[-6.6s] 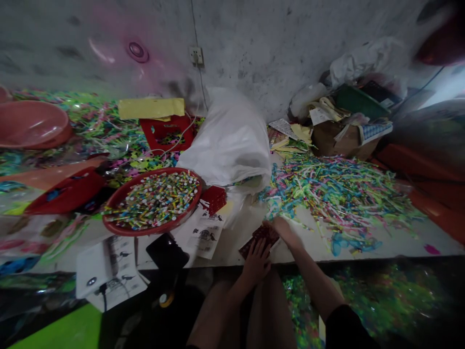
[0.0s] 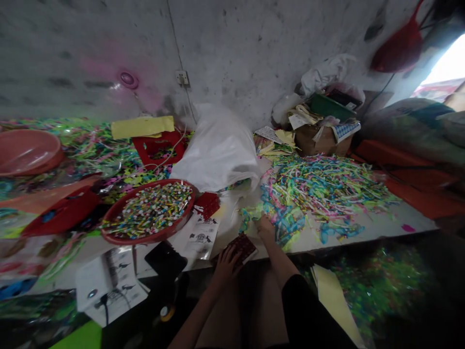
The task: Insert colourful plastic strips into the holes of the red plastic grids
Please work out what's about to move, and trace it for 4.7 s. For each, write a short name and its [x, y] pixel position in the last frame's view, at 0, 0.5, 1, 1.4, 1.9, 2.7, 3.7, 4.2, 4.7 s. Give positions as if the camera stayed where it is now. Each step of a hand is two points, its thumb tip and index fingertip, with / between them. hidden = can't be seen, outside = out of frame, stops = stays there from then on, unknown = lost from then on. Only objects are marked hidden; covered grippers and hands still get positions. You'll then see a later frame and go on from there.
dark red plastic grid: [224, 259] [227, 259] [229, 256] [229, 258] [236, 262] stops
green plastic strip: [256, 219] [257, 220] [247, 232] [248, 231] [246, 223] hidden hidden hidden hidden
blue plastic strip: hidden hidden hidden hidden hidden hidden [277, 230] [285, 238] [279, 243]
left hand: [239, 263]/[242, 252] [245, 261]/[245, 250] [251, 259]/[249, 248] [243, 238]/[242, 233] [244, 233]/[241, 234] [237, 244]/[235, 237] [238, 234]/[239, 233] unknown
right hand: [256, 220]/[259, 219] [263, 218]/[263, 225] [248, 234]/[247, 240] [247, 233]/[246, 237] [267, 238]/[270, 240] [304, 251]/[302, 244] [278, 233]/[277, 233] [297, 238]/[294, 233] [293, 239]/[290, 237]

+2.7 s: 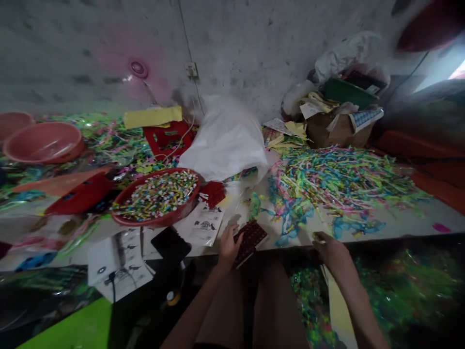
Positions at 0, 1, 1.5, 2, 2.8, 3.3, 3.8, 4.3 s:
blue plastic strip: hidden [284, 220] [293, 231] [287, 236] [241, 224] [227, 218] [235, 215] [243, 223]
right hand: [313, 243]/[311, 237] [285, 223]/[284, 223] [306, 231]/[303, 225] [302, 232]/[298, 231] [254, 249]/[250, 246] [253, 251]/[253, 241] [284, 245]/[283, 241] [291, 222]/[297, 226]

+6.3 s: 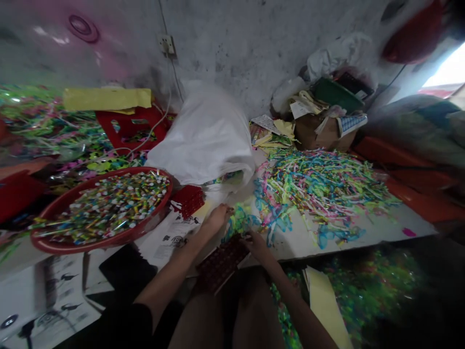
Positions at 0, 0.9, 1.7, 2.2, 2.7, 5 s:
dark red plastic grid: [235, 249] [245, 242] stops
right hand: [242, 240]/[242, 234] [288, 219]/[292, 217] [271, 236]/[274, 233] [270, 235]/[271, 230] [251, 232]/[256, 235] [283, 215]/[282, 213]

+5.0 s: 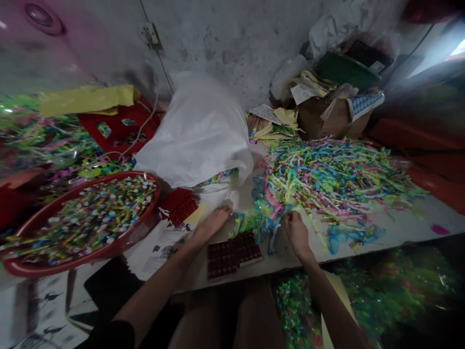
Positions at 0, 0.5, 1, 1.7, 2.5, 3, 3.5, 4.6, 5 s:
blue plastic strip: [240, 214] [211, 219] [211, 220] [225, 217] [230, 223] [231, 223] [231, 222] hidden hidden
left hand: [229, 214]/[232, 215] [200, 226]/[202, 223] [219, 240]/[220, 238] [224, 240]/[225, 238] [225, 241]/[225, 239] [225, 240]/[225, 240] [225, 241]/[226, 239] [235, 211]/[233, 212] [238, 207]/[235, 210]
right hand: [286, 216]/[285, 214] [268, 229]/[269, 232] [279, 236]/[276, 238] [271, 236]/[276, 236] [270, 249]/[269, 246] [263, 249]/[265, 248] [258, 245]/[261, 243] [272, 237]/[277, 236] [281, 242]/[283, 239]

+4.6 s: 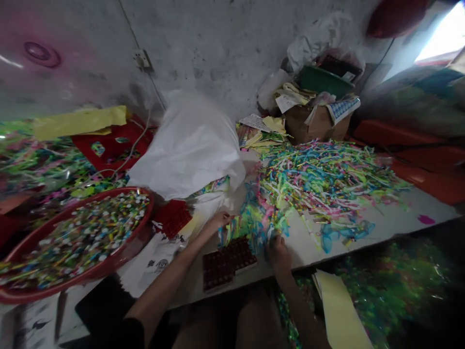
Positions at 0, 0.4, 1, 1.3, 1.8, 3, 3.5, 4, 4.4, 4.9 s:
blue plastic strip: [222, 233] [220, 233] [181, 258] [173, 249] [197, 244] [213, 235] [222, 237] [224, 237] hidden hidden
blue plastic strip: hidden hidden [297, 261] [284, 264] [272, 252] [273, 250] [281, 263] [298, 266] [303, 274] [308, 277]
left hand: [229, 219]/[228, 220] [231, 215]/[229, 218] [197, 266]/[208, 260] [204, 267]/[205, 268] [215, 250]/[213, 252] [218, 253]/[215, 253] [220, 252]/[217, 253] [220, 252]/[218, 252] [229, 275]/[230, 266] [259, 285]/[262, 265]
right hand: [268, 243]/[272, 241] [275, 246]/[278, 243] [297, 264]/[301, 250] [288, 265]/[290, 250] [279, 255]/[278, 238] [256, 257]/[259, 256] [259, 263]/[261, 259] [269, 262]/[270, 258] [278, 260]/[273, 256] [284, 259]/[277, 260]

